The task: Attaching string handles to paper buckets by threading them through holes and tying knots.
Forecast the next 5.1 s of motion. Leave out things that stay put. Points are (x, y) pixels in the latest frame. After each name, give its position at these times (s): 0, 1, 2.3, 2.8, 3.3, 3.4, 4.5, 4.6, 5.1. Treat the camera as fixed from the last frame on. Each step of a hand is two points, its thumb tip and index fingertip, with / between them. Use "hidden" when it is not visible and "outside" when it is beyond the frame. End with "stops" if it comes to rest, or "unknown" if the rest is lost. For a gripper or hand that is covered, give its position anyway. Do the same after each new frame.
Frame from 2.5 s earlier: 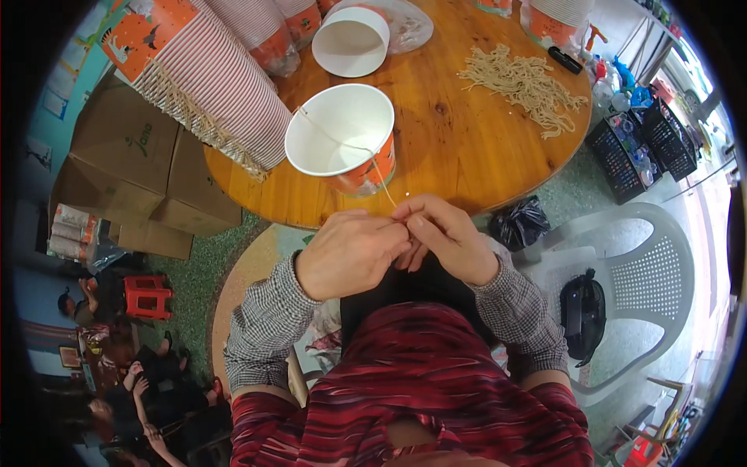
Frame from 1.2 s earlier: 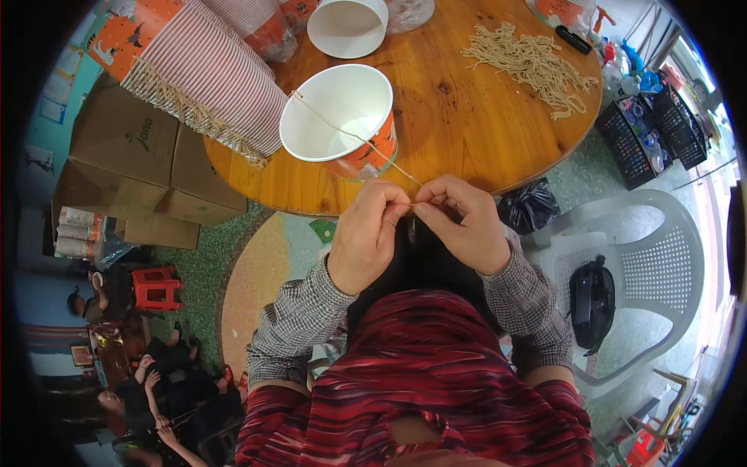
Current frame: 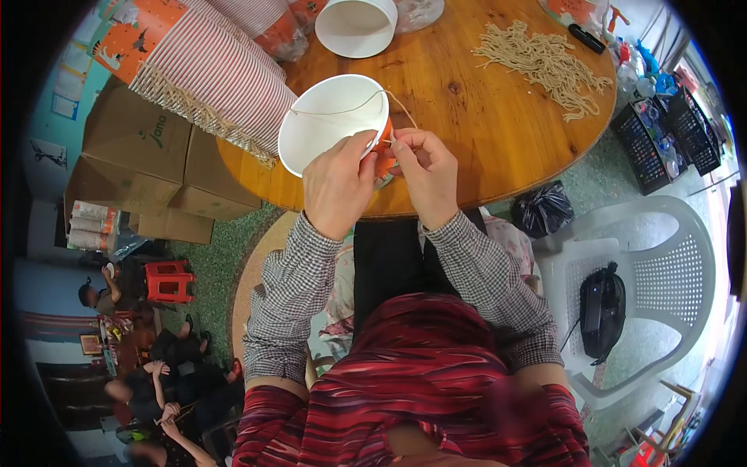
orange paper bucket: (338, 128) (362, 114) (362, 125) (367, 121) (362, 124) (362, 122) (373, 153) stops
tan twine string: (385, 92) (370, 95) (360, 104) (372, 107) (381, 111) (378, 111) (388, 136) (387, 135) (397, 130)
left hand: (373, 153)/(373, 133) (380, 158)/(380, 150) (357, 114)/(361, 109) (385, 145)/(382, 128) (387, 141)/(392, 132) (387, 140)/(391, 132) (388, 130)/(395, 131) (386, 128)/(393, 129) (390, 133)/(397, 129)
right hand: (399, 145)/(399, 142) (392, 116)/(391, 110) (377, 110)/(376, 92) (381, 109)/(379, 96) (387, 104)/(385, 87) (381, 108)/(378, 90) (419, 110)/(413, 92) (419, 137)/(416, 115) (414, 127)/(413, 120)

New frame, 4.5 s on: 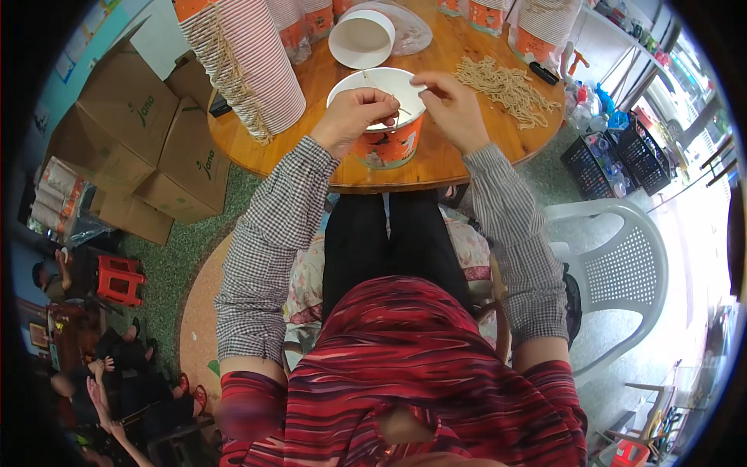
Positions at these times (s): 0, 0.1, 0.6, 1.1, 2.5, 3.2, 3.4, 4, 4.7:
orange paper bucket: (381, 119) (380, 120) (379, 121) (377, 119) (409, 121) (409, 121) (409, 122) (412, 127) (414, 128)
right hand: (421, 92)/(417, 81) (419, 110)/(417, 96) (414, 104)/(413, 101) (416, 113)/(417, 106) (403, 116)/(406, 110) (405, 112)/(405, 111) stops

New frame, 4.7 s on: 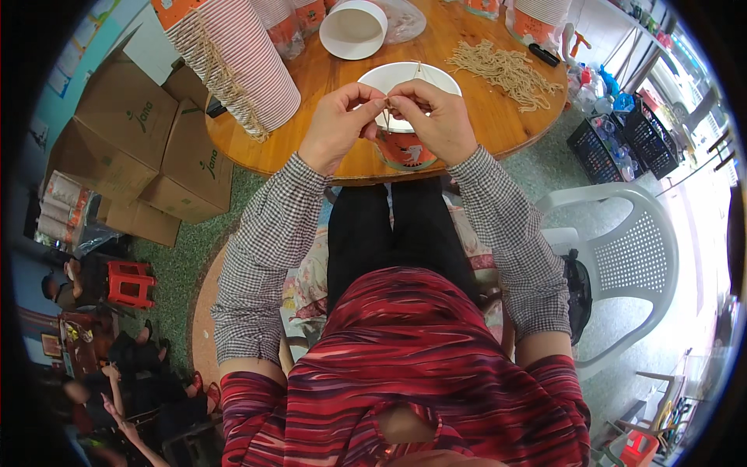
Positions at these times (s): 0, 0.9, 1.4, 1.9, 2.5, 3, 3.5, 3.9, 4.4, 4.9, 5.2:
orange paper bucket: (406, 117) (398, 118) (400, 116) (399, 112) (398, 105) (395, 105) (390, 105) (407, 113) (385, 94) stops
tan twine string: (388, 107) (385, 113) (390, 116) (390, 107) (391, 103) (400, 108) (430, 102) (438, 107) (393, 111) (395, 117) (396, 119)
left hand: (384, 100)/(387, 99) (380, 109)/(383, 113) (383, 122)/(382, 121) (386, 103)/(391, 102) (391, 102)/(389, 110) (392, 109)/(395, 111) (388, 127)/(385, 127) (376, 123)/(373, 119) (380, 108)/(380, 105) stops
right hand: (398, 100)/(395, 95) (397, 108)/(396, 106) (397, 106)/(402, 105) (395, 99)/(396, 96) (397, 95)/(403, 93) (398, 90)/(398, 87) (442, 57)/(443, 57) (475, 74)/(474, 77) (396, 115)/(402, 104) (405, 113)/(406, 101) (404, 107)/(405, 96)

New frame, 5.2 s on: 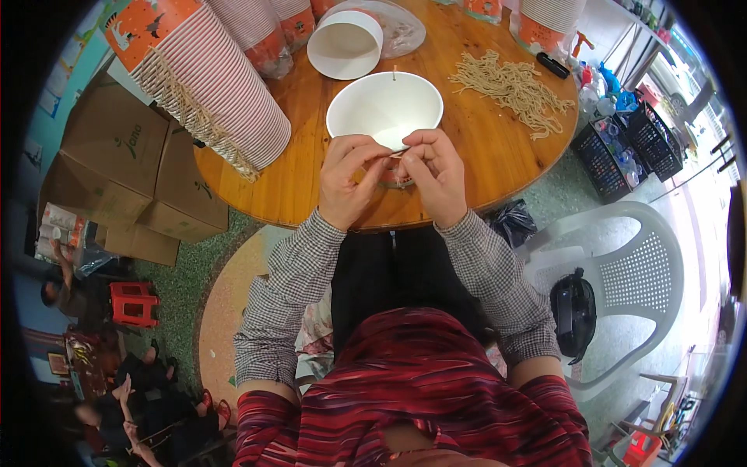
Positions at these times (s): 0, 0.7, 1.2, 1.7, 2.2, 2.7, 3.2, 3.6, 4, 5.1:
orange paper bucket: (385, 124) (383, 119) (378, 114) (353, 44) outside (136, 8) (153, 26) stops
tan twine string: (397, 155) (403, 163) (412, 150) (367, 70) (250, 34) (122, 34) (141, 54) (148, 56) hidden hidden
left hand: (382, 160)/(383, 152) (373, 154)/(373, 145) (353, 139)/(358, 126) (309, 76)/(305, 68) (307, 86)/(299, 71) (407, 130)/(395, 107) (410, 127)/(400, 105) (408, 129)/(401, 107) (393, 122)/(388, 104) (332, 75)/(322, 68)
right hand: (407, 156)/(408, 142) (422, 150)/(421, 137) (440, 131)/(438, 119) (401, 86)/(395, 80) outside unknown

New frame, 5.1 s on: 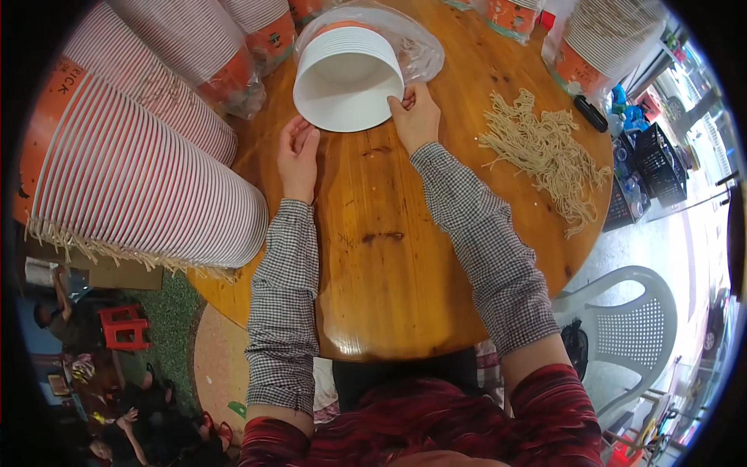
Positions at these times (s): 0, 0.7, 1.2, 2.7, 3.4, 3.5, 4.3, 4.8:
orange paper bucket: (348, 89) (337, 98) (342, 128) (331, 154) (331, 154) (331, 154) (324, 150) (340, 141)
tan twine string: hidden hidden (498, 157) (478, 188) (469, 189) (467, 190) (465, 186) (456, 188)
left hand: (316, 130)/(303, 115) (318, 137)/(313, 128) (317, 171)/(315, 165) (386, 198)/(390, 225) (377, 210)/(374, 209) (378, 211)/(375, 210) (347, 173)/(309, 152) (365, 188)/(358, 176)
right hand: (392, 100)/(409, 98) (383, 120)/(393, 110) (505, 151)/(506, 146) (401, 205)/(400, 204) (396, 209)/(400, 204) (397, 207)/(400, 204) (390, 156)/(388, 153) (380, 172)/(383, 167)

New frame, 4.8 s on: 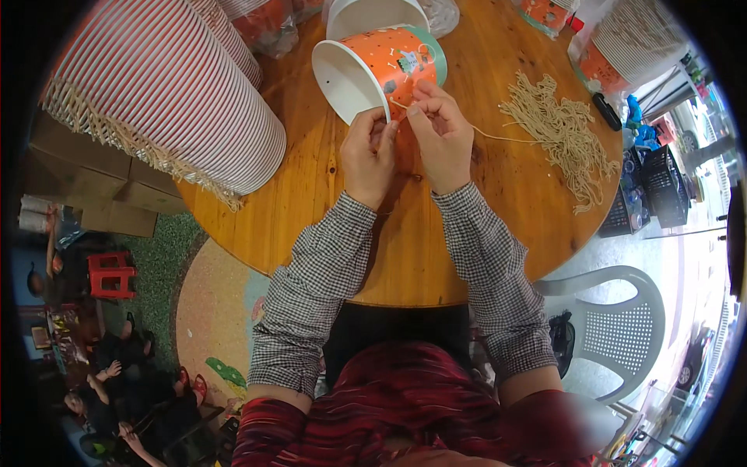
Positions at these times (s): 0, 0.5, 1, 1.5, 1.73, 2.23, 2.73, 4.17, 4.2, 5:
orange paper bucket: (378, 75) (378, 76) (364, 87) (334, 104) (328, 111) (319, 108) (337, 107) (340, 107) (339, 108) (332, 109)
tan twine string: (483, 134) (484, 138) (479, 130) (470, 130) (473, 133) (465, 131) (427, 147) (413, 148) stops
left hand: (394, 123)/(389, 111) (399, 125)/(393, 114) (399, 125)/(400, 108) (383, 116)/(384, 114) (399, 127)/(399, 121) (390, 119)/(389, 107) (407, 129)/(406, 124) (401, 120)/(412, 121) (402, 122)/(412, 122) (400, 123)/(407, 125)
right hand: (413, 108)/(416, 104) (415, 107)/(418, 105) (414, 111)/(417, 109) (404, 120)/(403, 111) (403, 125)/(401, 117) (418, 128)/(418, 118) (430, 117)/(430, 111) (417, 133)/(415, 126) (416, 132)/(415, 125) (414, 126)/(414, 126)

